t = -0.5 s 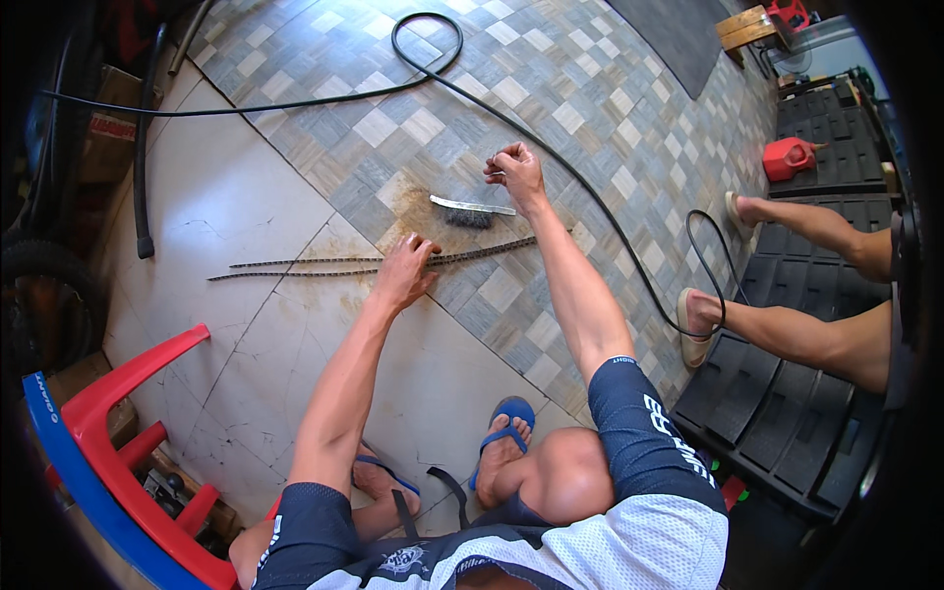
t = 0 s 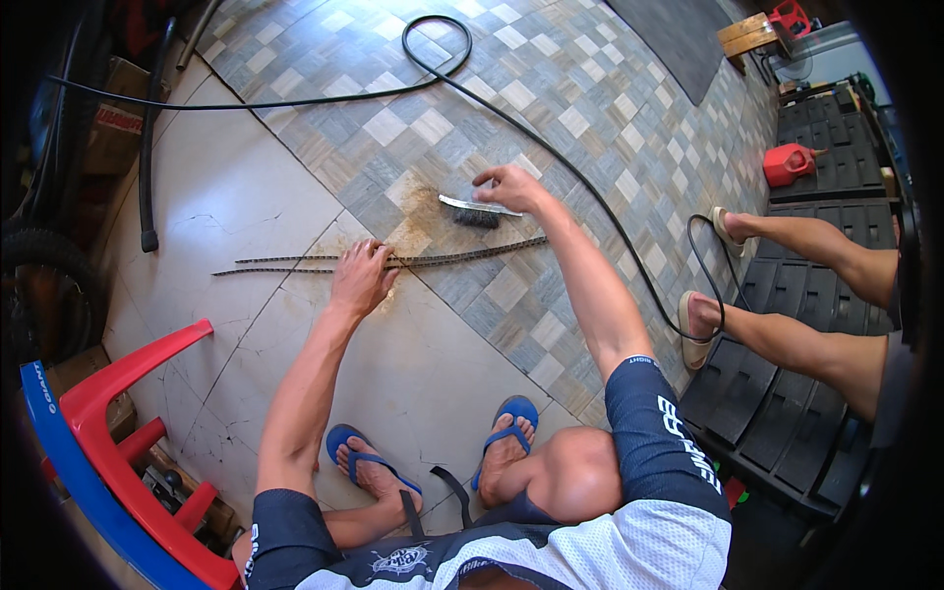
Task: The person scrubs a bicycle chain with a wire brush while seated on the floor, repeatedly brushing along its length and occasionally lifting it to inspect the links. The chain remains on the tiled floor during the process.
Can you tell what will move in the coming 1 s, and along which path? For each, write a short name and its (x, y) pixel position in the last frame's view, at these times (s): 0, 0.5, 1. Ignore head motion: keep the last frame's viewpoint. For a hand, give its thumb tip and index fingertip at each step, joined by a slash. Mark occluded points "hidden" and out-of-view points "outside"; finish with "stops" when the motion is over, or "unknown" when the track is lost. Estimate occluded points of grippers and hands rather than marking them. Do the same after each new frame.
wire brush with metal handle: (476, 211) (477, 232) (550, 176)
right hand: (474, 199)/(478, 181) (483, 250)/(488, 223) (551, 194)/(568, 184)

